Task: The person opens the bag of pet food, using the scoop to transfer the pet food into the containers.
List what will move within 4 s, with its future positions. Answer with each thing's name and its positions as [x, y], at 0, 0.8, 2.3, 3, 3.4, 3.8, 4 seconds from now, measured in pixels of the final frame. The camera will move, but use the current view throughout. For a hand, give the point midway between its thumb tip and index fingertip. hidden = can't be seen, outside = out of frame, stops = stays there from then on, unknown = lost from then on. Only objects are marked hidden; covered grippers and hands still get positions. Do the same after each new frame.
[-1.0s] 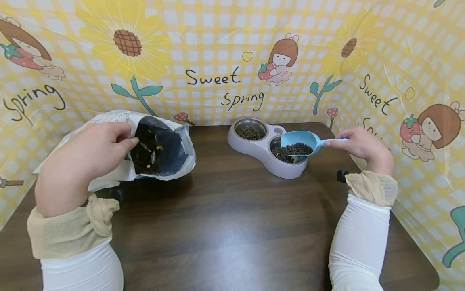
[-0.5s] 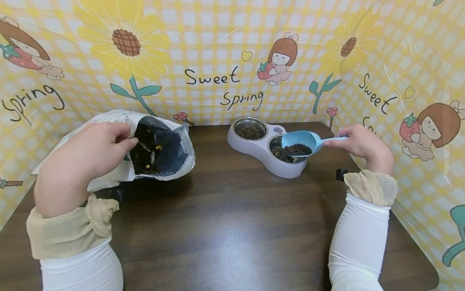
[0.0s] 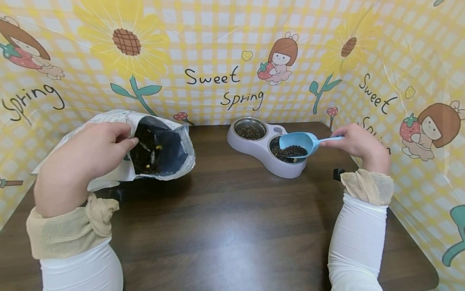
light blue plastic scoop: [304, 144] [313, 137] [317, 129] [253, 127] [230, 142] [229, 147] [228, 146]
right hand: [317, 146] [323, 141] [327, 135] [271, 133] [244, 145] [243, 150] [243, 152]

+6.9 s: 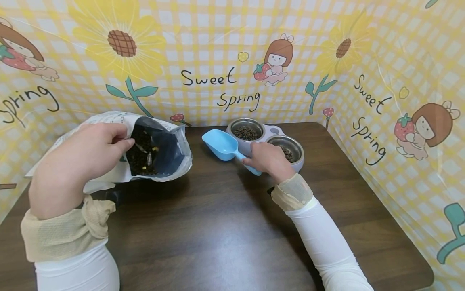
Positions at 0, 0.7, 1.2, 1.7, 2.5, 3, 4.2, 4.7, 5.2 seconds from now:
light blue plastic scoop: [226, 148] [204, 145] stops
teal pet food bag: [128, 155] [128, 156] [126, 155] [126, 155] [126, 152] [121, 150] [121, 140] stops
left hand: [120, 144] [120, 143] [118, 142] [117, 143] [113, 136] [99, 114] [80, 101] [79, 101] [77, 104]
right hand: [240, 158] [221, 137] [190, 140] [181, 166] [173, 153] [165, 131] [154, 105] [170, 86] [166, 86]

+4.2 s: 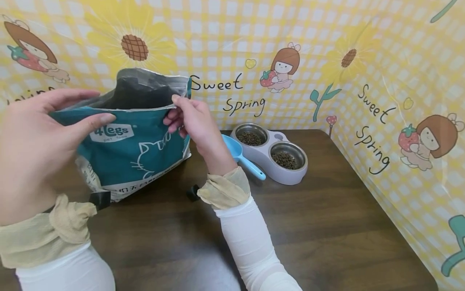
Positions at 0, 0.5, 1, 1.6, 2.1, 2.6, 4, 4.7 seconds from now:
left hand: [95, 102] [94, 102] [92, 105] [81, 99] [78, 99] [112, 98] [128, 98] [136, 98]
right hand: [165, 108] [180, 90] [177, 90] [179, 92] [175, 97] [174, 98] [176, 101] [158, 96]

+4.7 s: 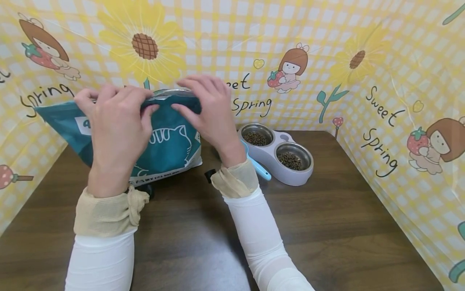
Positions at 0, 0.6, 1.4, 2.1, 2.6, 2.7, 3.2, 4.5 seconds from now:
teal pet food bag: [151, 141] [151, 141] [150, 142] [152, 141] [145, 140] [143, 140] [141, 139] [138, 135]
left hand: [147, 96] [149, 99] [148, 98] [150, 98] [140, 98] [140, 98] [124, 98] [76, 95]
right hand: [168, 95] [156, 102] [156, 104] [158, 104] [162, 101] [167, 99] [175, 101] [188, 93]

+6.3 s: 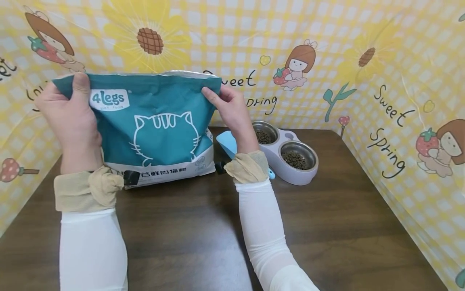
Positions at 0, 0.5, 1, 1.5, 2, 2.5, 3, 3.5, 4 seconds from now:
teal pet food bag: [151, 129] [142, 124] [142, 124] [147, 117] [157, 110] [157, 111] [157, 111] [157, 110] [154, 109]
left hand: [79, 72] [68, 72] unknown
right hand: [196, 90] [187, 87] [191, 93] [195, 89] [205, 86] [205, 94] [193, 106] [199, 107] [200, 98]

